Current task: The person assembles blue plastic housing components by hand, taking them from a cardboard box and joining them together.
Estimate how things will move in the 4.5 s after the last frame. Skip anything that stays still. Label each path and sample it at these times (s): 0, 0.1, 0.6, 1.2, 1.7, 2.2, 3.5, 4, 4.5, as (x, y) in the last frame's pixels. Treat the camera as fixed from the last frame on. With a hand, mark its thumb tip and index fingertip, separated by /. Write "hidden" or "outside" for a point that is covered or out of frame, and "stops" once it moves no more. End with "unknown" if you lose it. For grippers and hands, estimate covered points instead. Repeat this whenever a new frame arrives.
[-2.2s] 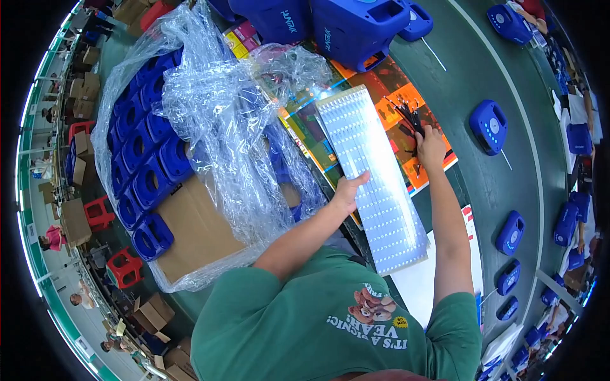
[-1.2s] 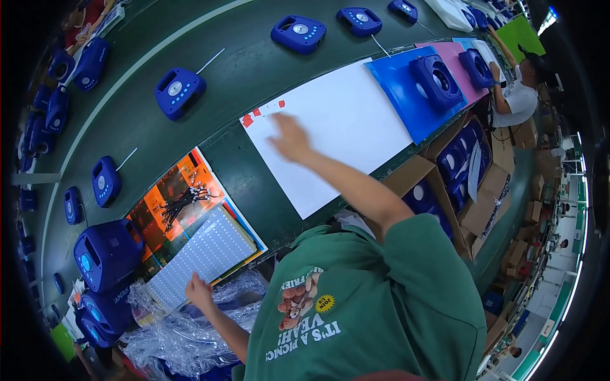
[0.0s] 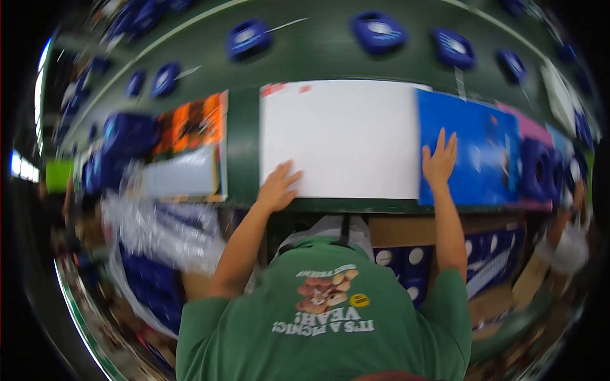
blue plastic housing: (206, 330) (206, 330) (206, 330) (206, 330) (206, 330) (211, 328) (188, 302) (299, 155) (291, 138)
blue plastic housing: hidden hidden hidden (205, 245) (205, 245) (225, 221) (249, 276) (383, 269) (363, 207)
clear plastic wrap: (167, 233) (167, 233) (167, 233) (167, 233) (152, 238) (131, 230) stops
left hand: (293, 191)/(300, 170) (301, 196)/(302, 174) (241, 265)/(237, 259) (229, 329)/(219, 332) (227, 337)/(213, 332) (232, 332)/(224, 327) (209, 324)/(199, 297) (287, 189)/(292, 168) (280, 110)/(296, 120)
right hand: (426, 146)/(443, 127) (379, 164)/(390, 139) (265, 218)/(252, 198) (220, 276)/(214, 267) (191, 234)/(183, 225) (213, 224)/(218, 210) (248, 295)/(249, 268) (363, 275)/(376, 257) (340, 246)/(353, 228)

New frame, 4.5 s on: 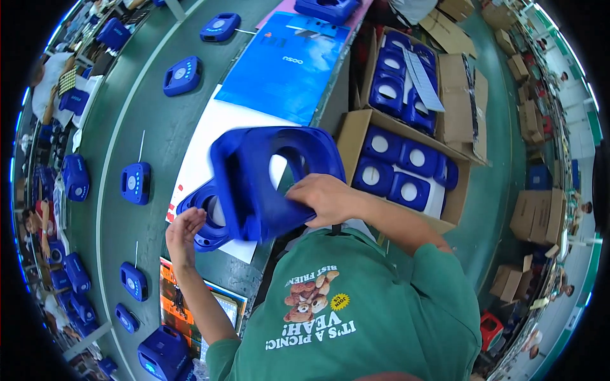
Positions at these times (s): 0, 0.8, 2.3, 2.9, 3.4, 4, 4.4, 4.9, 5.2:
blue plastic housing: (276, 179) (237, 152) (248, 174) (241, 146) (246, 159) (233, 149) (232, 143) (235, 162) (225, 159)
left hand: (178, 216)/(193, 208) (221, 175)/(231, 147) (226, 201)/(224, 152) (173, 189)/(172, 144) (162, 172)/(162, 120) (199, 173)/(211, 156) (212, 187)/(201, 154) (236, 193)/(208, 160) (201, 196)/(219, 160)
right hand: (308, 213)/(294, 195) (279, 132)/(257, 141) (222, 200)/(185, 128) (290, 141)/(267, 96) (285, 127)/(260, 103) (254, 144)/(241, 101) (249, 104)/(246, 102) (206, 144)/(201, 80) (242, 116)/(234, 74)

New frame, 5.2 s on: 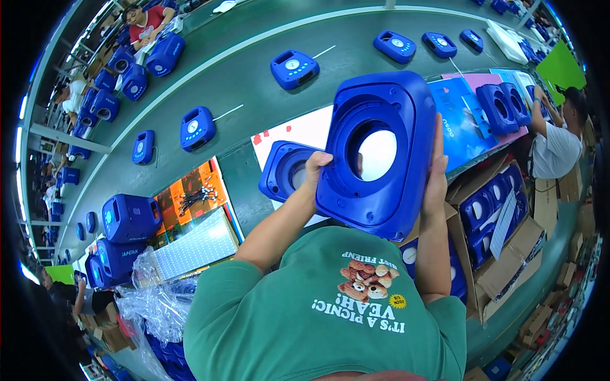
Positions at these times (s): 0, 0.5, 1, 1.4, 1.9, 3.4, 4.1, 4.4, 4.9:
blue plastic housing: (376, 154) (361, 171) (357, 160) (372, 175) (332, 173) (389, 162) (368, 157) (415, 134) (454, 140)
left hand: (328, 157)/(362, 146) (348, 163)/(381, 154) (318, 163)/(356, 148) (350, 151)/(341, 136) (331, 167)/(331, 150) (392, 167)/(398, 153) (373, 158)/(399, 139) (362, 137)/(368, 142) (384, 131)/(387, 135)
right hand: (438, 151)/(441, 111) (391, 183)/(433, 106) (424, 147)/(402, 136) (412, 177)/(391, 163) (384, 184)/(396, 155) (390, 88)/(413, 44) (419, 146)/(430, 136) (414, 158)/(444, 134) (442, 157)/(451, 142)

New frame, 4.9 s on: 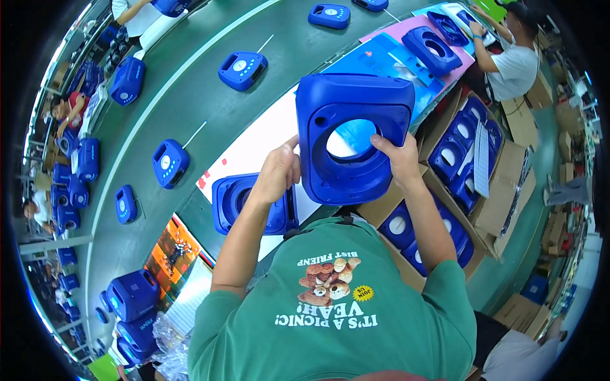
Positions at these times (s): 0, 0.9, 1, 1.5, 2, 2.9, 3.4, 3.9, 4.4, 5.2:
blue plastic housing: (250, 204) (250, 204) (250, 204) (250, 204) (250, 204) (239, 221) (312, 149) (300, 171) (312, 157) (303, 160)
blue plastic housing: (353, 139) (367, 172) (359, 168) (382, 148) (382, 113) (421, 61) stops
left hand: (290, 146)/(306, 139) (323, 184)/(316, 144) (317, 179)/(313, 142) (344, 173)/(328, 131) (290, 178)/(278, 155) (245, 230)/(247, 227) (283, 157)/(272, 129) (280, 192)/(262, 146) (255, 178)/(253, 144) (238, 173)/(234, 138)
right hand: (370, 139)/(377, 117) (368, 130)/(394, 97) (383, 129)/(393, 111) (323, 160)/(351, 139) (374, 129)/(385, 106) (395, 69)/(406, 55) (351, 141)/(341, 117) (259, 165)/(274, 93) (344, 158)/(330, 128) (327, 173)/(331, 122)

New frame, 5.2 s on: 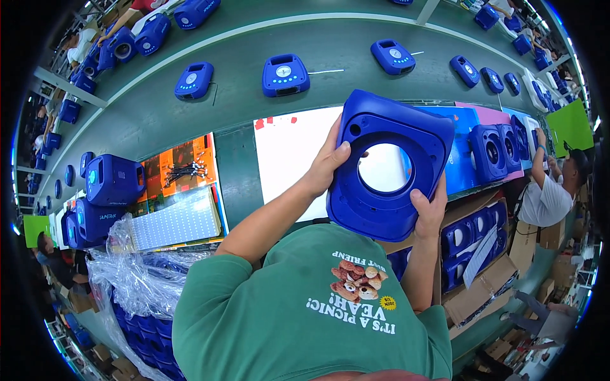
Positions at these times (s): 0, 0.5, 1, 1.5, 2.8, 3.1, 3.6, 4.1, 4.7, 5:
blue plastic housing: (388, 167) (380, 181) (380, 170) (376, 173) (360, 174) (360, 182) (377, 157) (382, 161) (453, 157) (461, 154)
left hand: (349, 139)/(348, 109) (350, 143)/(380, 156) (352, 153)/(348, 100) (334, 148)/(347, 113) (316, 144)/(361, 141) (314, 144)/(365, 142) (337, 146)/(343, 111) (363, 110)/(362, 103) (312, 199)/(304, 170) (309, 199)/(301, 168)
right hand: (415, 189)/(430, 154) (372, 241)/(393, 162) (439, 184)/(449, 145) (432, 183)/(450, 157) (430, 208)/(431, 147) (388, 212)/(430, 143) (407, 182)/(407, 151) (390, 173)/(397, 152) (459, 157)/(472, 149) (439, 171)/(442, 154)

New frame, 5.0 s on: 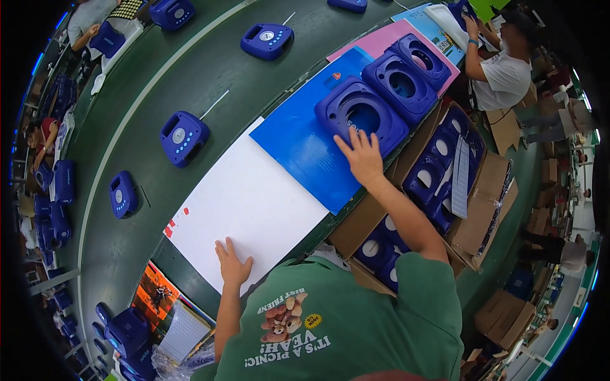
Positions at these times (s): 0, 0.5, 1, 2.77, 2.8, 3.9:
blue plastic housing: (422, 60) (435, 38) hidden hidden hidden hidden
blue plastic housing: (361, 117) (395, 73) hidden hidden hidden hidden
blue plastic housing: (399, 85) (419, 54) hidden hidden hidden hidden
blue plastic housing: hidden hidden hidden (218, 353) (218, 353) (198, 322)
left hand: (250, 258)/(226, 238) (242, 265)/(220, 251) (251, 317)/(234, 314) (244, 377)/(241, 379) (245, 379)/(242, 380) outside/(218, 376)
right hand: (349, 149)/(340, 132) (388, 105)/(381, 84) (266, 137)/(251, 114) (213, 360)/(212, 348) (219, 361)/(216, 348) (249, 344)/(217, 330)

